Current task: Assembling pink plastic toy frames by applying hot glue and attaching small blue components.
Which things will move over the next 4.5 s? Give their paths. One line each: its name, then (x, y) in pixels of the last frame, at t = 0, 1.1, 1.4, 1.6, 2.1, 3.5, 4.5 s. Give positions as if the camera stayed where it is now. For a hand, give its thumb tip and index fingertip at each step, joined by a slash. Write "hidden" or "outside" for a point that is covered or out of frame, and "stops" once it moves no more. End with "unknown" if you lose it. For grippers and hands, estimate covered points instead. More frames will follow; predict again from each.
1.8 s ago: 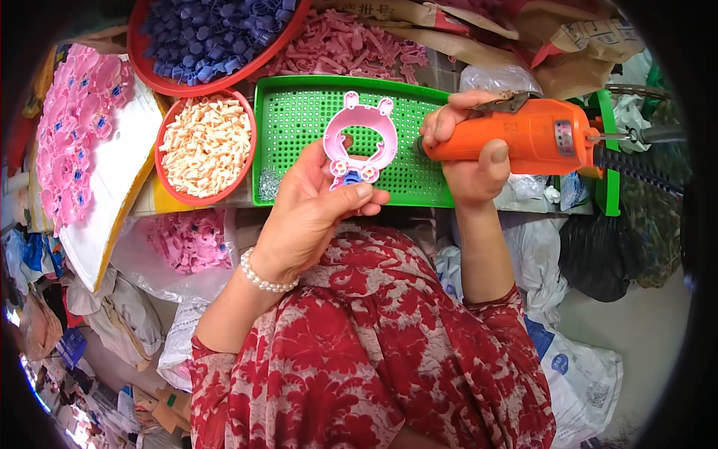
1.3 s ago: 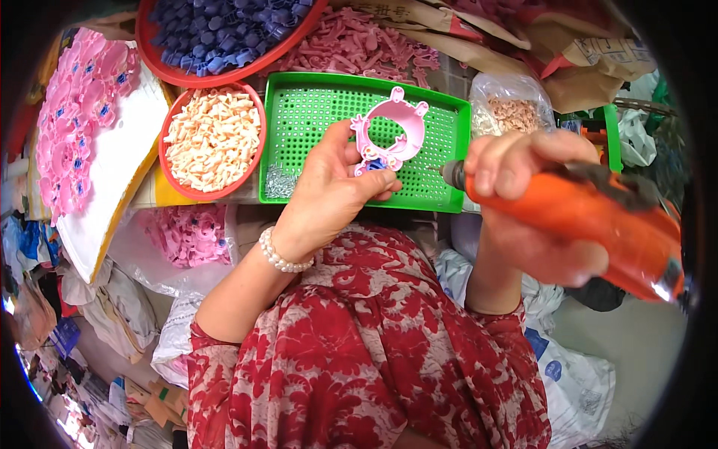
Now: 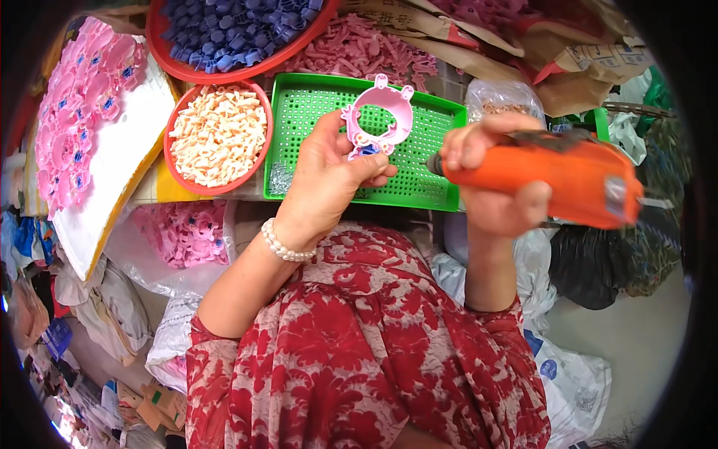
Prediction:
orange electric screwdriver: (544, 174) (518, 161) (535, 173) (570, 204) (535, 174) (537, 194) (500, 133)
pink plastic toy frame: (378, 119) (381, 122) (383, 123) (391, 126) (385, 127) (156, 230) hidden
pink plastic toy frame: hidden hidden hidden hidden hidden (51, 220) (63, 188)
left hand: (386, 156)/(373, 122) (387, 160)/(373, 124) (390, 160)/(377, 125) (395, 161)/(384, 126) (394, 161)/(389, 137) (175, 248)/(141, 223) (81, 170)/(88, 197)
right hand: (560, 227)/(503, 124) (510, 171)/(465, 118) (547, 192)/(489, 119) (594, 257)/(535, 125) (577, 235)/(481, 86) (575, 244)/(502, 108) (511, 158)/(437, 80)

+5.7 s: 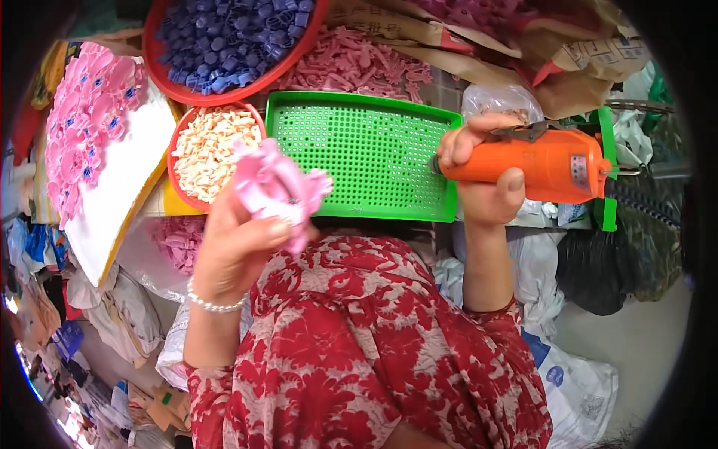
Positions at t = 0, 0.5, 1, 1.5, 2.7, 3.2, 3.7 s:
orange electric screwdriver: (530, 162) (513, 158) (511, 155) (558, 214) (526, 214) (504, 178) (504, 175)
pink plastic toy frame: (278, 191) (347, 155) (352, 154) (361, 152) (350, 151) stops
left hand: (281, 222)/(290, 160) (366, 192)/(355, 143) (368, 196)/(356, 148) (375, 191)/(363, 150) (373, 184)/(358, 149) stops
right hand: (525, 181)/(475, 116) (507, 176)/(458, 114) (507, 172)/(459, 111) (577, 278)/(524, 139) (547, 263)/(462, 121) (493, 195)/(449, 133) (492, 194)/(447, 134)

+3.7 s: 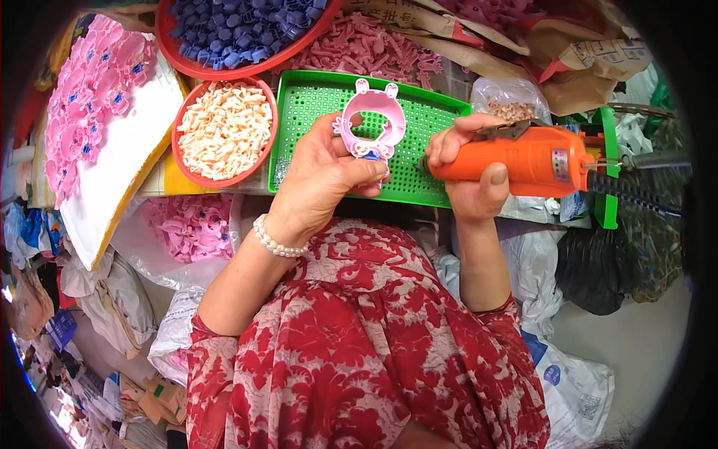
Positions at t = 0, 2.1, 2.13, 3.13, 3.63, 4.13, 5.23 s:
orange electric screwdriver: (516, 158) (572, 220) (569, 216) (533, 182) (518, 165) (512, 155) (512, 160)
pink plastic toy frame: (371, 123) (373, 138) (371, 142) hidden hidden hidden hidden
pink plastic toy frame: hidden hidden hidden (63, 179) (63, 179) (69, 179) (82, 204)
left hand: (387, 162)/(370, 128) (381, 186)/(327, 102) (374, 191)/(316, 100) (175, 217)/(166, 211) (88, 213)/(87, 208) (58, 183)/(74, 185) (80, 203)/(80, 204)
right hand: (506, 175)/(461, 118) (604, 298)/(560, 138) (601, 292)/(553, 132) (555, 220)/(490, 116) (522, 193)/(476, 113) (508, 179)/(464, 107) (503, 182)/(468, 115)

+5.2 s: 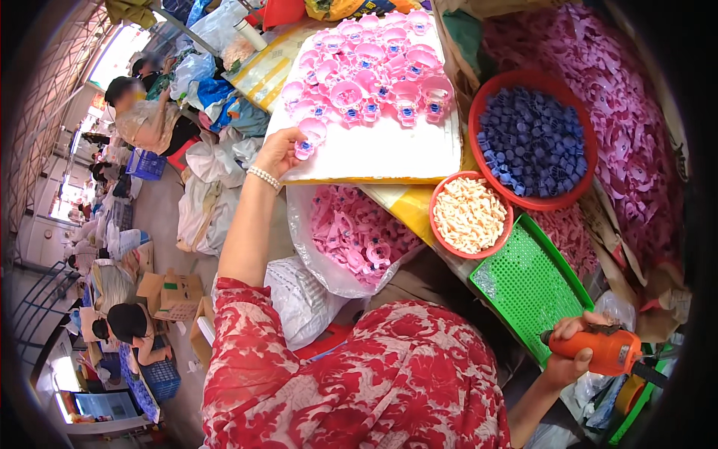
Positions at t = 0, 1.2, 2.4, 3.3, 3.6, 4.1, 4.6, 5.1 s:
orange electric screwdriver: (597, 347) (605, 357) (601, 350) (595, 375) stops
pink plastic toy frame: (309, 137) (470, 236) (531, 296) stops
left hand: (304, 134)/(304, 135) (452, 257)/(471, 245) (518, 320)/(527, 295) (522, 323)/(534, 298) stops
right hand: (587, 355)/(592, 310) (596, 364)/(597, 318) (592, 354)/(589, 308) (584, 418)/(598, 325) unknown

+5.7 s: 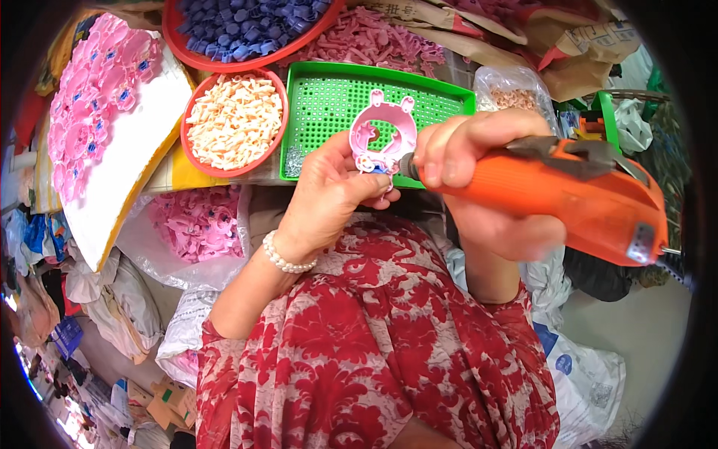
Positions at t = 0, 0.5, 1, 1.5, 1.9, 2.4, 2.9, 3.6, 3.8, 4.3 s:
orange electric screwdriver: (552, 196) (524, 143) (513, 135) (569, 200) (539, 180) (511, 171) (556, 199) (509, 151) (496, 142) (489, 118)
pink plastic toy frame: (383, 137) (372, 129) (375, 127) (388, 135) (384, 131) (377, 124) (356, 176) hidden hidden hidden
left hand: (387, 175)/(385, 140) (385, 167)/(379, 132) (383, 164)/(378, 131) (391, 169)/(387, 136) (391, 167)/(390, 141) (387, 160)/(386, 141) (346, 213)/(348, 172) (123, 217)/(120, 215) (83, 192)/(92, 198) (80, 153)/(88, 171)
right hand: (572, 253)/(485, 114) (518, 155)/(465, 99) (504, 146)/(456, 97) (609, 279)/(542, 104) (578, 247)/(472, 87) (544, 228)/(439, 97) (604, 265)/(535, 110) (519, 177)/(443, 95) (506, 167)/(433, 94) (495, 139)/(427, 81)

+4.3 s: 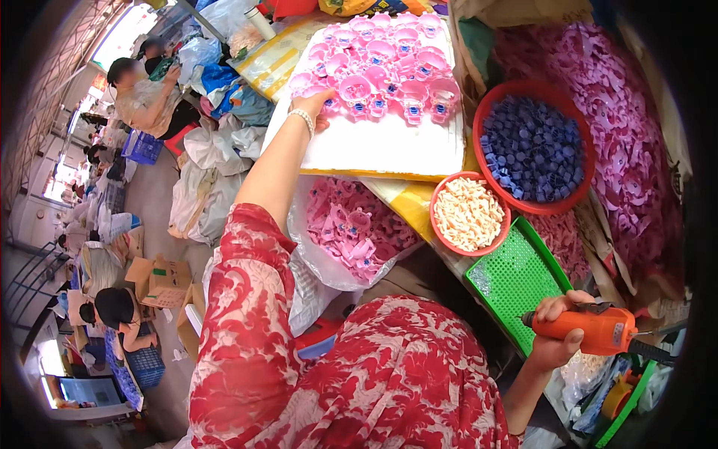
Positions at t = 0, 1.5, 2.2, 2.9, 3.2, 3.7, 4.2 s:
orange electric screwdriver: (586, 327) (598, 348) (594, 346) (592, 387) (590, 380) (583, 378) (596, 353)
pink plastic toy frame: (319, 97) (524, 294) (528, 297) (534, 306) (533, 307) (531, 307) (534, 291)
left hand: (333, 91)/(323, 107) (516, 306)/(520, 296) (515, 324)/(523, 295) (518, 332)/(531, 308) (519, 332)/(532, 309) (518, 334)/(530, 310) (519, 319)/(531, 294)
right hand: (582, 337)/(575, 289) (590, 351)/(588, 310) (588, 349)/(585, 309) (578, 432)/(606, 348) (577, 420)/(597, 337) (566, 418)/(583, 338) (591, 361)/(591, 313)

